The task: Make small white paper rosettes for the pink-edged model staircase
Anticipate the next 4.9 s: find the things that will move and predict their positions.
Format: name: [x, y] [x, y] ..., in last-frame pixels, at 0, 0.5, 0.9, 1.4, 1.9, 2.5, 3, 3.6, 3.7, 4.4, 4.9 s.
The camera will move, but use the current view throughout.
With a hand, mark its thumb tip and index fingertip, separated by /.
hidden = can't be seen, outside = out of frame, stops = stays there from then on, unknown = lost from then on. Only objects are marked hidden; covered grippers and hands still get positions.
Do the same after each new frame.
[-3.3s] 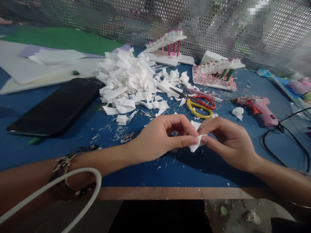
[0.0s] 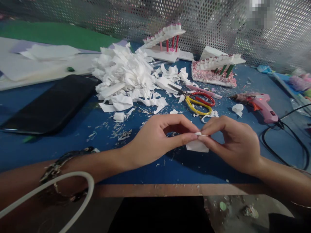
left hand: [197, 137]/[198, 134] [197, 131]/[193, 130] [196, 130]/[193, 130] [194, 130]/[190, 131] [196, 135]/[194, 136] [196, 136]/[197, 136] [200, 143]/[196, 137] [193, 136]/[197, 138] [196, 139]/[198, 138] [193, 138]/[189, 142] [192, 139]/[188, 143]
right hand: [198, 137]/[206, 141] [200, 140]/[199, 136] [200, 139]/[193, 134] [201, 138]/[194, 132] [200, 136]/[201, 136] [202, 134]/[202, 135] [201, 137]/[200, 140] [200, 135]/[204, 139] [200, 135]/[204, 140] [195, 145]/[196, 135] [202, 144]/[191, 138]

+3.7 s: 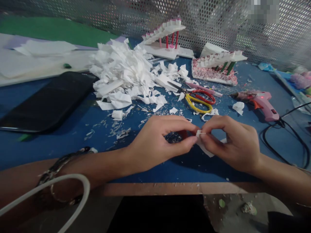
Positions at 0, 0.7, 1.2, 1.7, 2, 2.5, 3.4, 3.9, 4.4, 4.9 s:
white paper strip: [202, 142] [201, 146] [194, 139] [197, 139] [197, 142] [198, 144] [202, 143] [204, 142] [202, 144] [201, 146]
left hand: [196, 138]/[198, 137] [193, 137]/[189, 141] [192, 137]/[187, 142] [195, 136]/[192, 141] [191, 139]/[191, 144] [191, 140]/[191, 146] [195, 134]/[193, 135] [200, 141]/[201, 133] stops
right hand: [200, 133]/[205, 138] [195, 144]/[196, 133] [202, 143]/[191, 136] [202, 138]/[196, 135] [200, 139]/[198, 138] [195, 140]/[196, 137] [199, 134]/[203, 136] [199, 134]/[204, 135] [199, 135]/[202, 137] [199, 137]/[204, 135]

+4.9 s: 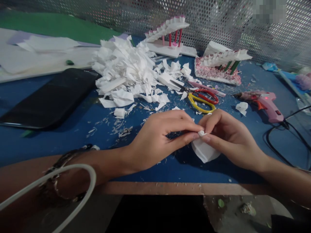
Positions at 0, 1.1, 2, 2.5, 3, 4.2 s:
white paper strip: [204, 147] [201, 145] [203, 144] [200, 140] [201, 140] [204, 139]
left hand: [197, 135]/[205, 136] [199, 130]/[199, 131] [199, 129]/[200, 130] [200, 131]/[203, 135] [201, 134]/[203, 140] [195, 134]/[207, 130]
right hand: [202, 137]/[208, 136] [201, 140]/[204, 125] [200, 138]/[200, 128] [209, 144]/[194, 134] [213, 150]/[200, 146] [205, 134]/[205, 135]

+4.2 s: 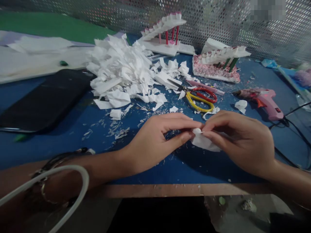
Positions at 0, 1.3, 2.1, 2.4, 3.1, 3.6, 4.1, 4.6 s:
left hand: [193, 134]/[205, 130] [196, 136]/[196, 135] [195, 133]/[194, 137] [199, 137]/[196, 143] [195, 139]/[198, 147] [196, 137]/[200, 142] [192, 138]/[206, 115] [194, 135]/[196, 134]
right hand: [203, 133]/[203, 135] [202, 132]/[201, 134] [205, 139]/[196, 135] [212, 144]/[200, 142] [202, 138]/[203, 139] [203, 136]/[203, 137] [201, 138]/[203, 139] [201, 141]/[203, 142]

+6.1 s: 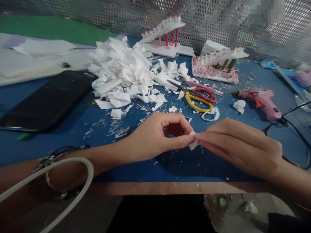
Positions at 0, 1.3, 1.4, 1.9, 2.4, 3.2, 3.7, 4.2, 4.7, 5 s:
white paper strip: [193, 141] [197, 144] [197, 146] [199, 148] [200, 140] [199, 143] [198, 141] [192, 137] [194, 142] [194, 141]
left hand: [195, 139]/[192, 140] [196, 143]/[196, 140] [196, 145]/[196, 142] [197, 146]/[195, 142] [196, 137]/[196, 127] [196, 139]/[202, 119] [196, 136]/[199, 115] [195, 135]/[195, 117] [198, 140]/[196, 121] [195, 139]/[196, 122]
right hand: [209, 147]/[195, 141] [200, 139]/[202, 139] [202, 140]/[203, 141] [208, 145]/[205, 147] [197, 135]/[199, 127] [199, 138]/[200, 138] [205, 135]/[195, 138] [205, 143]/[194, 138] [203, 142]/[198, 142] [200, 140]/[200, 140]

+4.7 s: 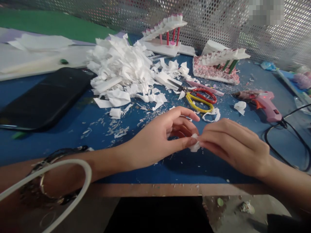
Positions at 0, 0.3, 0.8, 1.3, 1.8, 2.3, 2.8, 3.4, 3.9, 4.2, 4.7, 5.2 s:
white paper strip: [195, 143] [196, 142] [195, 140] [196, 139] [199, 140] [198, 138] [204, 142] [194, 137] [193, 139] [195, 141] stops
left hand: [199, 141]/[198, 122] [197, 140]/[198, 123] [195, 143]/[202, 123] [190, 141]/[204, 116] [196, 142]/[200, 122] [199, 145]/[200, 139] [199, 140]/[197, 137] [197, 139]/[194, 137] [197, 141]/[193, 140] [199, 144]/[195, 144] [198, 143]/[195, 143] [197, 144]/[195, 148]
right hand: [204, 144]/[199, 143] [201, 141]/[201, 142] [201, 142]/[201, 141] [202, 137]/[202, 136] [202, 137]/[200, 135] [201, 140]/[204, 141] [209, 134]/[206, 134] [204, 143]/[195, 140] [212, 151]/[199, 140] [211, 150]/[201, 144] [208, 147]/[199, 142] [202, 144]/[202, 144]

